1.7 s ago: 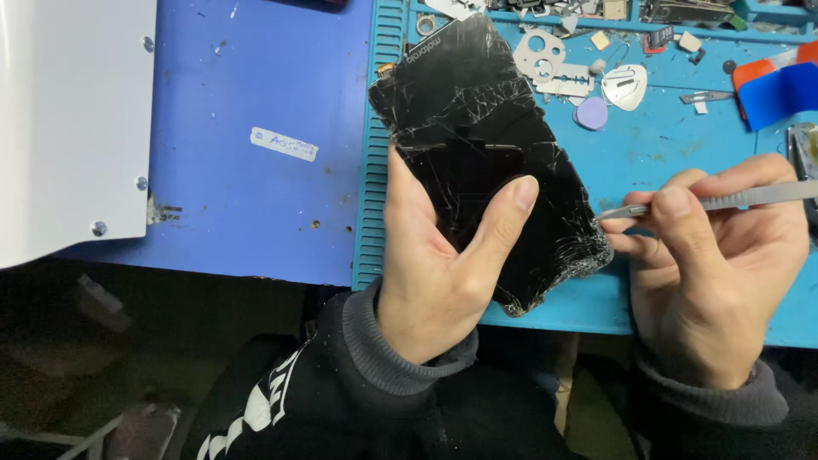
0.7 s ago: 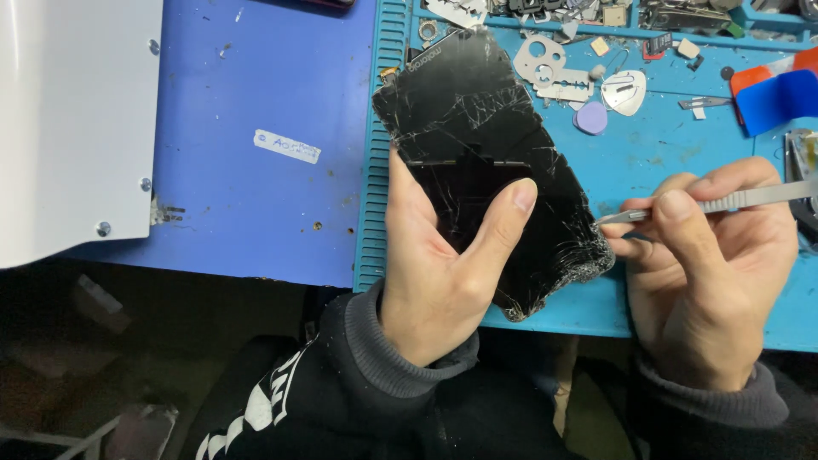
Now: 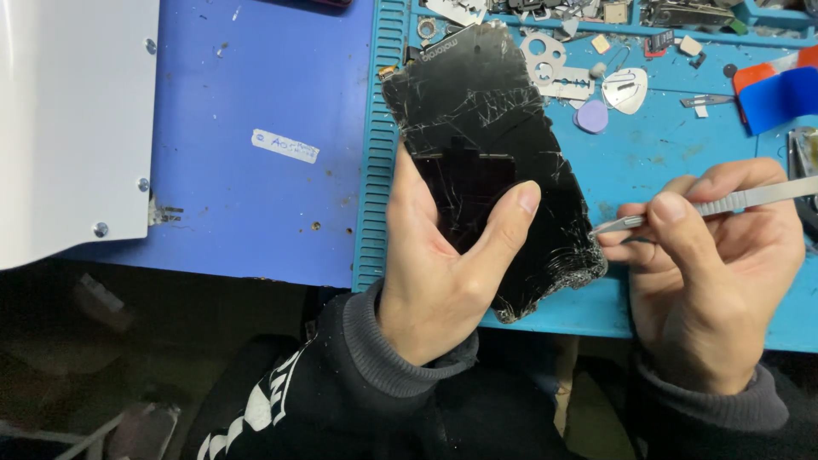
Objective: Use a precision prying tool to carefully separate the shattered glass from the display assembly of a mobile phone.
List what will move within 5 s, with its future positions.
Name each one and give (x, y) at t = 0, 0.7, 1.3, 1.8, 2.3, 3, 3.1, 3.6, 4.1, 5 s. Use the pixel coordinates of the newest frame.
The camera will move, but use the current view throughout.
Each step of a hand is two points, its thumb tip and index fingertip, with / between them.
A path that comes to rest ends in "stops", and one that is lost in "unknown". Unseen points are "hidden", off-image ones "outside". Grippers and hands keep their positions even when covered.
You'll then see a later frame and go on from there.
left hand: (532, 195)/(483, 91) (534, 200)/(463, 75) (533, 199)/(481, 81) (520, 189)/(474, 83) (517, 184)/(479, 92) (515, 186)/(465, 86) (513, 184)/(467, 88) (517, 186)/(472, 92) (521, 186)/(456, 79) (522, 191)/(474, 96)
right hand: (667, 203)/(708, 183) (651, 210)/(696, 181) (642, 213)/(688, 185) (676, 201)/(713, 187) (678, 200)/(731, 182) (684, 195)/(737, 181) (675, 195)/(731, 180) (670, 196)/(728, 180) stops

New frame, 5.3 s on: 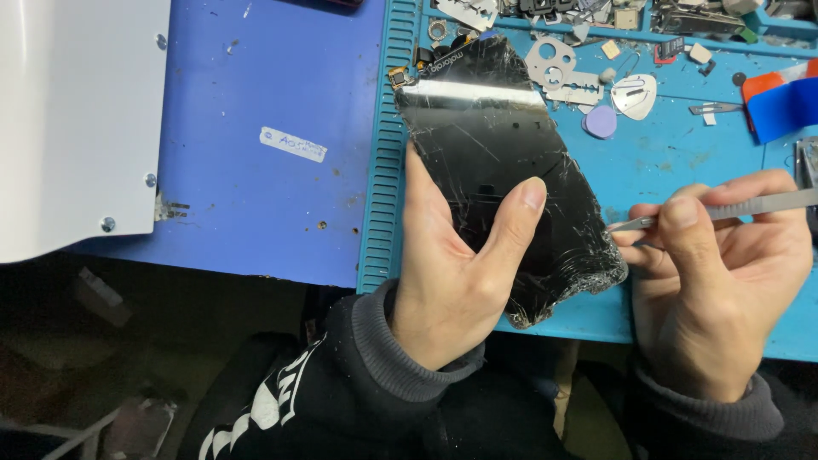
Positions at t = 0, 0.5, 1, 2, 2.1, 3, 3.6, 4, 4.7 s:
steel scalpel: (732, 211) (773, 213) (739, 215) (726, 229) (726, 230) (724, 236) (727, 251) (732, 253) (721, 237)
left hand: (537, 191)/(479, 94) (535, 190)/(492, 97) (534, 188)/(502, 106) (533, 182)/(478, 78) (533, 182)/(469, 73) (530, 178)/(474, 80) (532, 180)/(470, 76) (535, 185)/(473, 77) (528, 176)/(477, 86)
right hand: (681, 205)/(727, 193) (750, 199)/(784, 185) (705, 208)/(748, 195) (690, 216)/(728, 202) (689, 216)/(731, 202) (681, 223)/(728, 215) (684, 228)/(731, 224) (681, 224)/(721, 219) (672, 227)/(726, 218)

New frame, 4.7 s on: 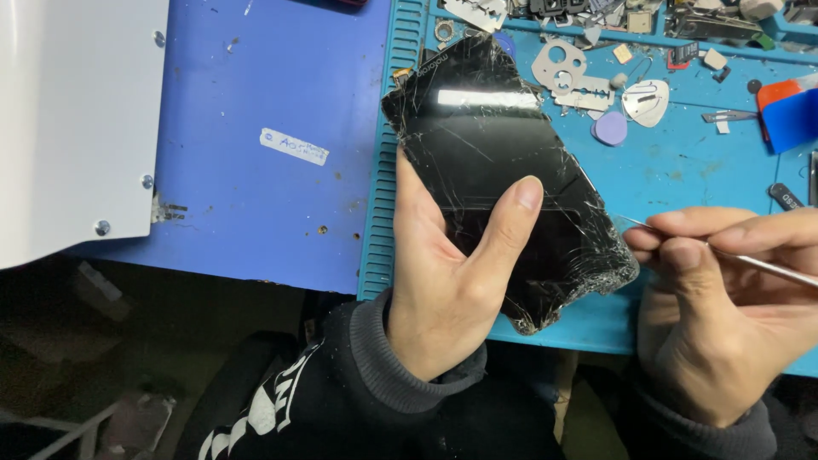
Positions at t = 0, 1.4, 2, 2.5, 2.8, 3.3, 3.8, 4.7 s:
shattered black Motorola phone display: (507, 181) (501, 178) (503, 185) (505, 182) (505, 183) (513, 191) (515, 190) (519, 195)
steel scalpel: (731, 254) (715, 288) (731, 285) (727, 295) (742, 267) (747, 244) (735, 239) (734, 246)
left hand: (535, 193)/(483, 97) (534, 200)/(469, 101) (534, 203)/(463, 96) (539, 201)/(468, 93) (534, 201)/(462, 89) (540, 209)/(478, 93) (545, 211)/(502, 108) (542, 207)/(517, 130)
right hand: (680, 243)/(737, 235) (652, 247)/(708, 255) (681, 253)/(732, 254) (669, 264)/(730, 268) (702, 243)/(753, 237) (718, 229)/(757, 213) (699, 233)/(749, 224) (698, 238)/(749, 231)

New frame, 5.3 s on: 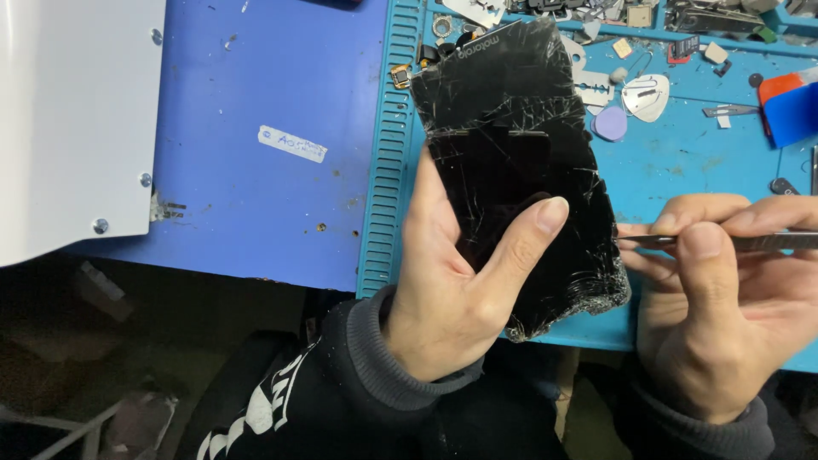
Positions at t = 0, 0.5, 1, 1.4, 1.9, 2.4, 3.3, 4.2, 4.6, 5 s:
shattered black Motorola phone display: (524, 179) (531, 167) (504, 174) (512, 185) (515, 184) (516, 185) (510, 175) (524, 194) stops
steel scalpel: (743, 241) (739, 227) (742, 224) (771, 231) (726, 421) (761, 235) (741, 248) (766, 258) (748, 270) (806, 272)
left hand: (556, 210)/(503, 92) (562, 227)/(509, 137) (535, 190)/(495, 98) (535, 191)/(494, 92) (541, 198)/(499, 97) (536, 198)/(505, 119) (543, 200)/(464, 74) (544, 208)/(503, 119) (545, 209)/(514, 121) (551, 213)/(511, 105)
right hand: (700, 232)/(754, 215) (693, 224)/(735, 204) (696, 221)/(736, 204) (736, 219)/(779, 206) (642, 379)/(632, 344) (705, 229)/(744, 213) (682, 235)/(732, 228) (719, 226)/(771, 222) (669, 245)/(728, 246) (775, 272)/(793, 245)

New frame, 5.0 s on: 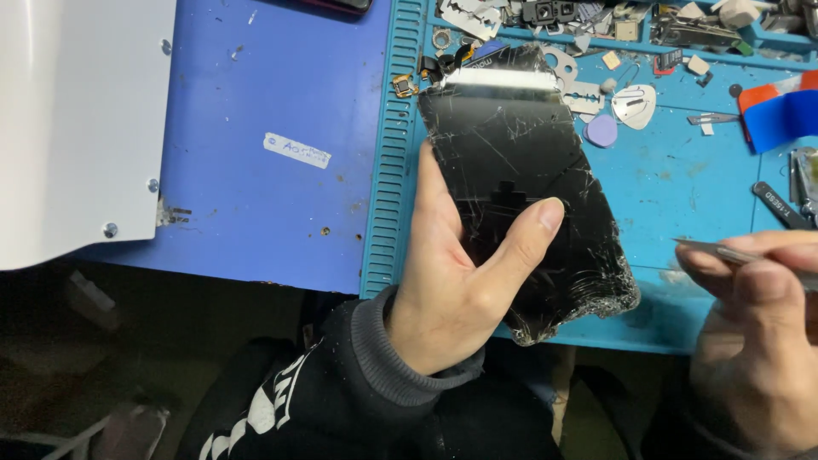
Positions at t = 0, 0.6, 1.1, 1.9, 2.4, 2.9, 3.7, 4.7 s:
steel scalpel: (786, 270) (706, 272) (693, 258) (746, 258) (774, 229) (764, 228) (738, 273) (718, 290)
left hand: (550, 214)/(512, 114) (558, 222)/(505, 113) (573, 238)/(528, 139) (552, 218)/(521, 127) (558, 215)/(521, 113) (558, 214)/(526, 122) (554, 212)/(521, 133) (553, 208)/(515, 116)
right hand: (759, 270)/(774, 244) (623, 266)/(628, 225) (621, 239)/(632, 231) (695, 242)/(701, 208) (779, 234)/(764, 202) (769, 226)/(768, 210) (731, 260)/(743, 255) (728, 281)/(733, 263)

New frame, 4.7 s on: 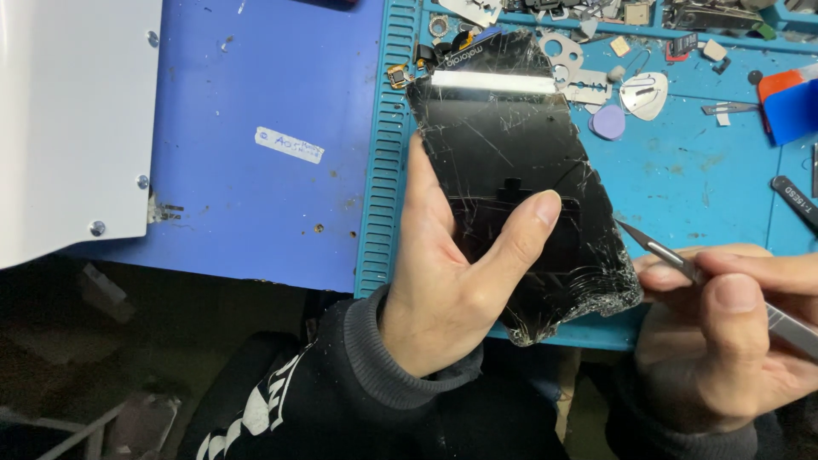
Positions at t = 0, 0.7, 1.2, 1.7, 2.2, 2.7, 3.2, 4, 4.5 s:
steel scalpel: (729, 293) (730, 286) (728, 279) (726, 275) (724, 301) (751, 279) (762, 254) (721, 303) (712, 308)
left hand: (548, 208)/(508, 110) (546, 205)/(508, 107) (534, 216)/(498, 103) (528, 207)/(494, 105) (544, 227)/(501, 103) (538, 216)/(495, 105) (540, 224)/(503, 109) (536, 218)/(505, 122) (537, 210)/(511, 115)
right hand: (740, 284)/(745, 264) (730, 274)/(744, 262) (726, 263)/(734, 254) (713, 272)/(738, 245) (686, 273)/(717, 267) (751, 270)/(755, 256) (811, 267)/(780, 232) (720, 276)/(732, 260) (687, 276)/(711, 267)

